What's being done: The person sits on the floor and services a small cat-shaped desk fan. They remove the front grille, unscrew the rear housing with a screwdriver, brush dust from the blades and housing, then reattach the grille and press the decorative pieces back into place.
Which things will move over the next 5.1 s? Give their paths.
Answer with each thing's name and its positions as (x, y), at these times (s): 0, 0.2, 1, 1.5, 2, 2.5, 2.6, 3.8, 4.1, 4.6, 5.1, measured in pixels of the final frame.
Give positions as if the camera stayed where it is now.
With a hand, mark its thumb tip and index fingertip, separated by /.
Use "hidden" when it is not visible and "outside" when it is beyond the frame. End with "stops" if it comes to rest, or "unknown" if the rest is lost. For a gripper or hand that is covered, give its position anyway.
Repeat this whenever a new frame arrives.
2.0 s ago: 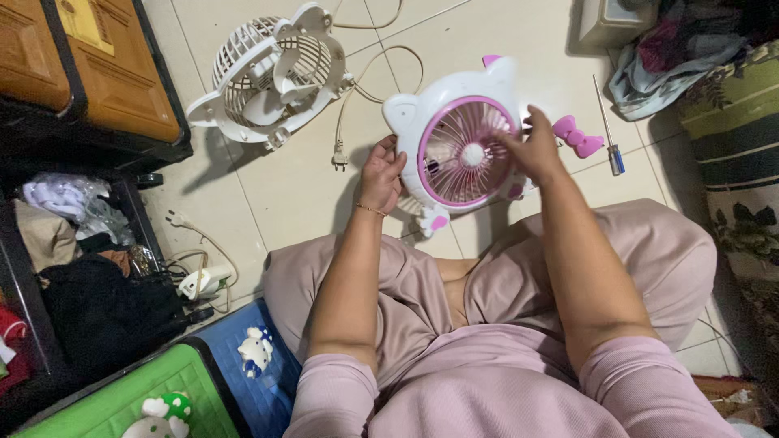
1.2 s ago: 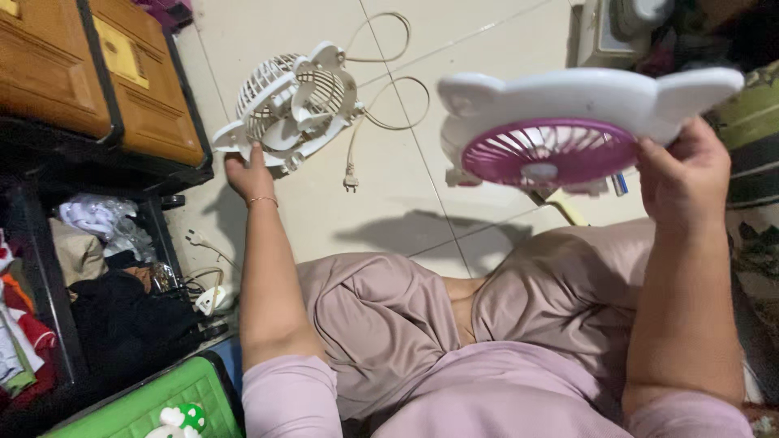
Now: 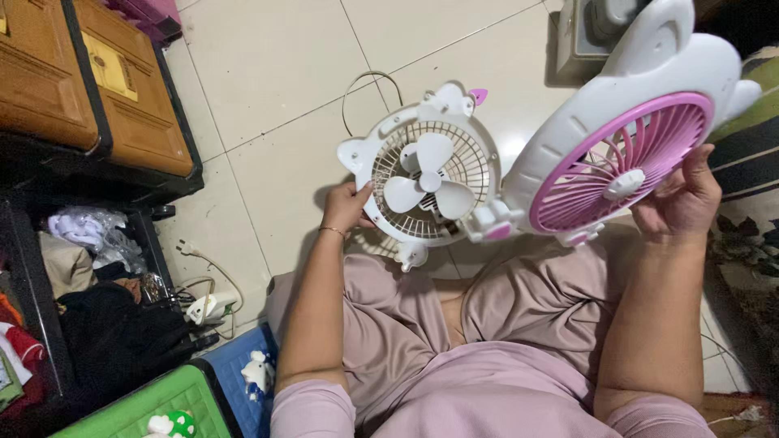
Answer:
white and pink cat-shaped front grille: (618, 152) (613, 155) (486, 164) (442, 174) (436, 176) (437, 182) (437, 182) (434, 184) stops
white fan rear housing with blades: (426, 178) (430, 183) (397, 192) (429, 197) stops
left hand: (371, 184)/(374, 195) (376, 186)/(377, 198) (372, 179)/(363, 188) (382, 197)/(377, 186) (381, 196)/(369, 189) (386, 207)/(372, 200) (386, 207)/(371, 202) (386, 210)/(368, 207) (385, 210)/(364, 205) (383, 198)/(360, 185) (386, 198)/(378, 199)
right hand: (710, 144)/(672, 118) (697, 144)/(653, 117) (555, 119)/(546, 136) (508, 152)/(508, 141) (495, 157)/(504, 149) (493, 159)/(502, 150) (493, 159)/(502, 150) (492, 168)/(497, 158) (495, 165)/(500, 150) (482, 165)/(488, 154) (482, 165)/(491, 159)

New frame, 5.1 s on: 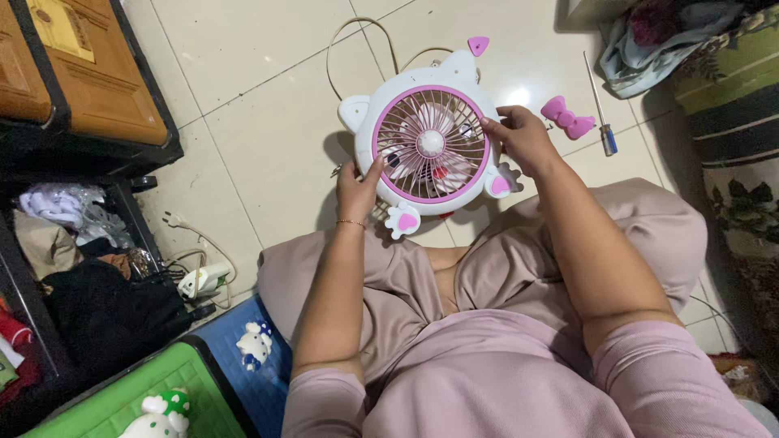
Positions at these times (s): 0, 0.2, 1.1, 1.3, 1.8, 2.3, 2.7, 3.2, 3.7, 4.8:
white and pink cat-shaped front grille: (428, 144) (426, 142) (425, 151) (421, 153) (415, 157) (416, 154) (421, 161) (418, 168) (416, 173) (419, 176)
white fan rear housing with blades: (428, 156) (426, 156) (422, 164) (417, 164) (411, 168) (413, 166) (417, 173) (415, 178) (413, 183) (418, 187)
left hand: (381, 159)/(373, 160) (380, 187)/(385, 194) (387, 218)/(389, 211) (385, 219)/(388, 213) (383, 225)/(374, 209) (372, 221)/(378, 218) (370, 218)/(370, 214) (364, 217)/(365, 213) (362, 223)/(363, 218) (366, 90)/(363, 98)
right hand: (483, 119)/(494, 112) (494, 161)/(498, 170) (491, 187)/(489, 183) (485, 188)/(482, 186) (475, 191)/(477, 189) (477, 191)/(475, 189) (468, 215)/(470, 210) (479, 103)/(476, 107) (473, 106)/(475, 108) (471, 111)/(471, 110)

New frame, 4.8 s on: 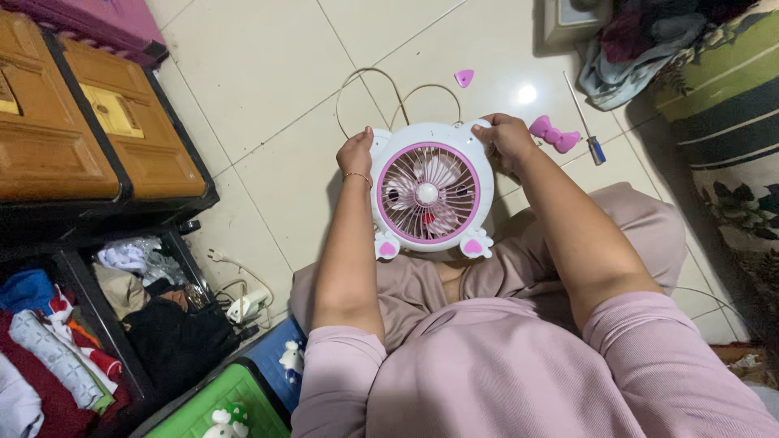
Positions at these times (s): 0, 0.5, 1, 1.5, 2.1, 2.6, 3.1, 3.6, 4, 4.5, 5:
white fan rear housing with blades: (427, 201) (422, 206) (433, 210) (432, 209) (434, 210) (438, 211) (443, 208) stops
pink plastic bow: (554, 134) (554, 134) (532, 125) (541, 103) (467, 114) (457, 131) (460, 127) stops
left hand: (370, 118)/(369, 125) (394, 141)/(356, 120) (447, 177)/(419, 139) (447, 178)/(415, 140) (445, 179)/(413, 141) (450, 178)/(418, 140) (456, 177)/(424, 137) (461, 174)/(428, 135) stops
right hand: (470, 125)/(470, 124) (460, 121)/(459, 121) (526, 118)/(537, 108) (534, 103)/(546, 92) (475, 121)/(472, 125) (474, 129)/(474, 125) (473, 128)/(476, 129) (484, 123)/(486, 125) (483, 120)/(488, 123) (482, 119)/(487, 118) (481, 124)/(486, 126)

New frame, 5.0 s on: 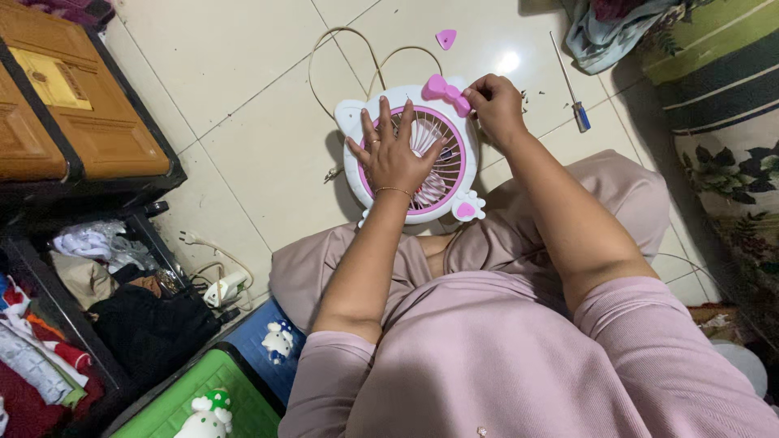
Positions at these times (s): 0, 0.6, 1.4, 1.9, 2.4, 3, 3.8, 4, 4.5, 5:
white and pink cat-shaped front grille: (415, 156) (414, 155) (414, 157) (415, 156) (416, 155) (415, 157) (412, 157) (405, 158) (380, 149) (357, 123)
white fan rear housing with blades: (430, 179) (429, 180) (429, 180) (430, 179) (430, 179) (429, 180) (421, 177) (417, 176) (400, 131) (404, 133)
pink plastic bow: (447, 94) (459, 103) (450, 91) (448, 91) (448, 93) (439, 90) (433, 92) (431, 94) (422, 125) (350, 153)
left hand: (445, 144)/(410, 103) (445, 144)/(410, 103) (445, 144)/(409, 104) (446, 143)/(410, 103) (447, 143)/(411, 102) (444, 144)/(409, 104) (429, 147)/(397, 117) (418, 149)/(390, 117) (451, 172)/(407, 133) (347, 178)/(348, 155)
right hand: (464, 92)/(468, 94) (450, 114)/(450, 76) (471, 94)/(467, 93) (465, 92)/(470, 91) (463, 94)/(474, 91) (444, 95)/(445, 94) (439, 94)/(438, 93) (437, 98)/(439, 94) (421, 138)/(437, 117) (370, 221)/(368, 175)

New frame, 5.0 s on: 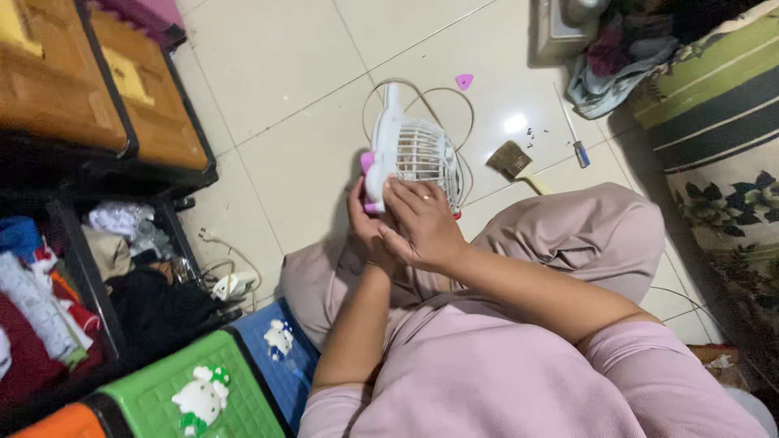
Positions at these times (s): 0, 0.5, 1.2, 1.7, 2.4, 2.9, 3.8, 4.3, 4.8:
white and pink cat-shaped front grille: (379, 146) (363, 168) (362, 139) (351, 140) (351, 137) (355, 137) (359, 140) (361, 139) (380, 139)
white fan rear housing with blades: (420, 158) (404, 169) (405, 165) (398, 162) (399, 160) (406, 157) (410, 157) (413, 157) (435, 153)
pink plastic bow: (368, 176) (341, 149) hidden hidden hidden hidden hidden hidden (362, 143)
blue-handled screwdriver: (576, 140) (576, 140) (576, 140) (576, 140) (557, 133) (573, 114) (528, 116) (531, 112) (378, 122)
left hand: (363, 198)/(366, 178) (360, 174)/(345, 164) (346, 165)/(342, 158) (337, 174)/(329, 165) (337, 172)/(333, 164) (342, 171)/(340, 161) (345, 172)/(344, 165) (349, 172)/(348, 167) (370, 171)/(367, 162)
right hand: (382, 230)/(385, 187) (437, 200)/(439, 179) (548, 134)/(550, 128) (561, 157)/(567, 150) (586, 144)/(602, 141) (625, 97)/(642, 96) (589, 103)/(604, 95) (616, 93)/(631, 95) (527, 91)/(532, 81)

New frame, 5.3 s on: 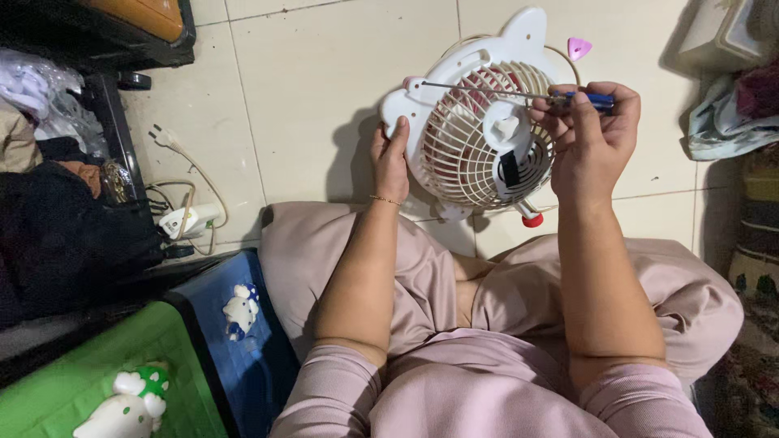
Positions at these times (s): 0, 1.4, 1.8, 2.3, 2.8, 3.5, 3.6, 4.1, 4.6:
white and pink cat-shaped front grille: (426, 83) (428, 79) (432, 79) (433, 77) (438, 76) (441, 72) (444, 73) (433, 99) (392, 97)
white fan rear housing with blades: (483, 129) (478, 133) (481, 134) (481, 131) (485, 132) (490, 131) (492, 132) (483, 150) (452, 143)
pink plastic bow: (407, 83) (401, 86) (404, 85) (407, 83) (410, 82) (416, 79) (418, 79) (404, 112) (360, 123)
blue-handled screwdriver: (542, 97) (520, 94) (518, 100) (515, 109) (516, 117) (496, 124) (495, 129) (524, 161) (500, 195)
left hand: (400, 122)/(403, 111) (395, 123)/(399, 112) (397, 123)/(399, 113) (400, 123)/(401, 113) (402, 121)/(404, 112) (410, 119)/(405, 102) (411, 121)/(404, 104) (411, 140)/(391, 117) (368, 145)/(352, 129)
right hand: (584, 96)/(597, 85) (555, 91)/(569, 81) (545, 104)/(564, 98) (540, 115)/(556, 111) (545, 128)/(562, 122) (518, 137)/(538, 128) (514, 144)/(535, 136) (545, 172)/(570, 160) (504, 204)/(530, 199)

